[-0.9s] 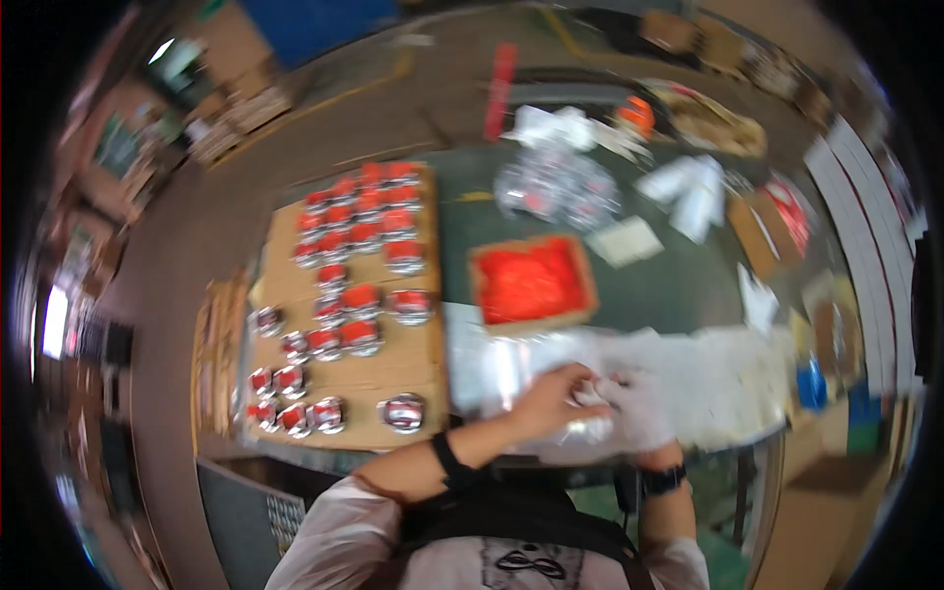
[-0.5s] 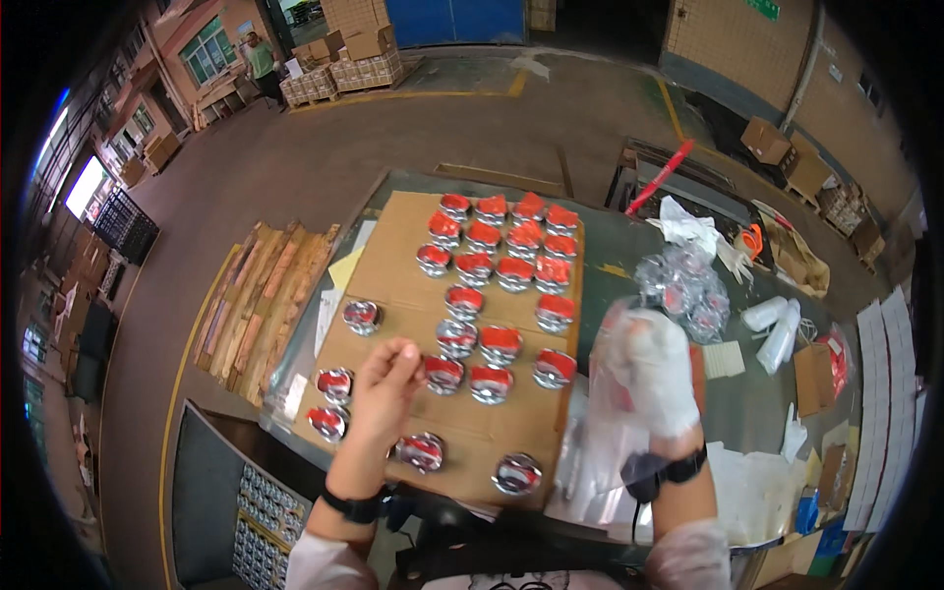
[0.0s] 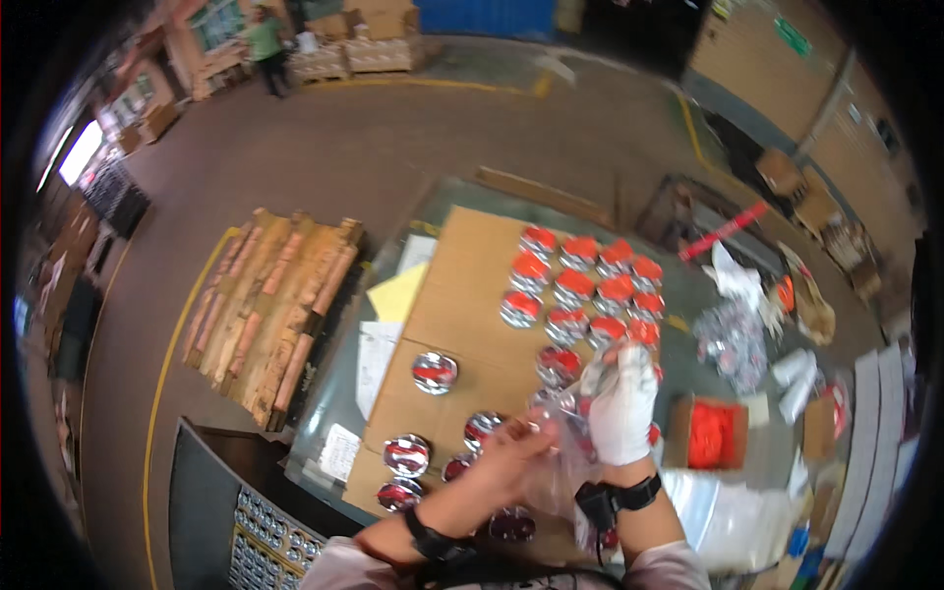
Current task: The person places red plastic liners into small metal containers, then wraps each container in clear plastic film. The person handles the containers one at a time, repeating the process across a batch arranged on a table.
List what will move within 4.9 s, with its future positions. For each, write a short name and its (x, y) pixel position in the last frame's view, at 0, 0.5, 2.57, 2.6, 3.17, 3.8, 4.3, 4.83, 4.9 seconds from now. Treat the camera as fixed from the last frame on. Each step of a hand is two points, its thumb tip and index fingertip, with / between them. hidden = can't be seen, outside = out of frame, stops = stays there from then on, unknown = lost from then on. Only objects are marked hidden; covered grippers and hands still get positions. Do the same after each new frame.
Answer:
small metal container with red liner: (538, 242) (538, 242) (706, 505) (706, 506) (705, 512) (728, 479) (736, 349) stops
clear plastic bag: (561, 450) (419, 382) (710, 509) (712, 508) (713, 504) (728, 479) (737, 350) stops
left hand: (547, 429)/(546, 422) (367, 374)/(355, 367) (725, 503)/(724, 493) (723, 500)/(722, 490) (709, 526)/(709, 518) (708, 523)/(703, 515) (686, 518)/(673, 515) (671, 510)/(674, 486) (673, 511)/(676, 491)
right hand: (622, 351)/(606, 368) (550, 303)/(552, 300) (732, 517)/(726, 509) (734, 524)/(730, 514) (727, 530)/(725, 526) (745, 481)/(745, 474) (760, 418)/(761, 413) (694, 517)/(699, 503) (696, 517)/(702, 502)

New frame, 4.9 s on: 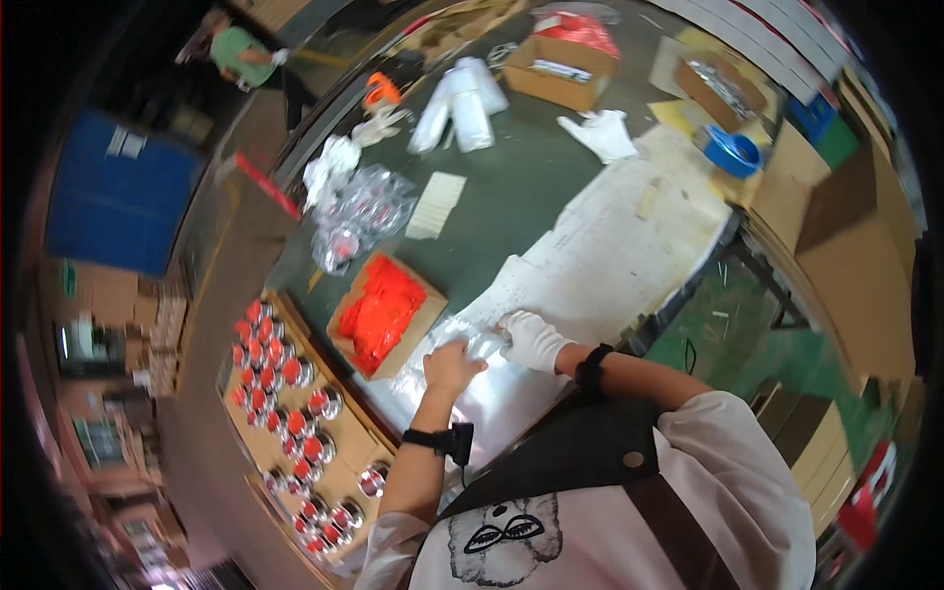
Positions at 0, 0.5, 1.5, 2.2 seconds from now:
clear plastic bag: (481, 381) (463, 406) (473, 406) (488, 383)
left hand: (483, 368)/(464, 352) (434, 381)/(437, 355) (455, 351)/(456, 338) (477, 357)/(466, 357)
right hand: (501, 351)/(498, 328) (453, 348)/(449, 334) (429, 371)/(449, 367) (528, 355)/(533, 345)

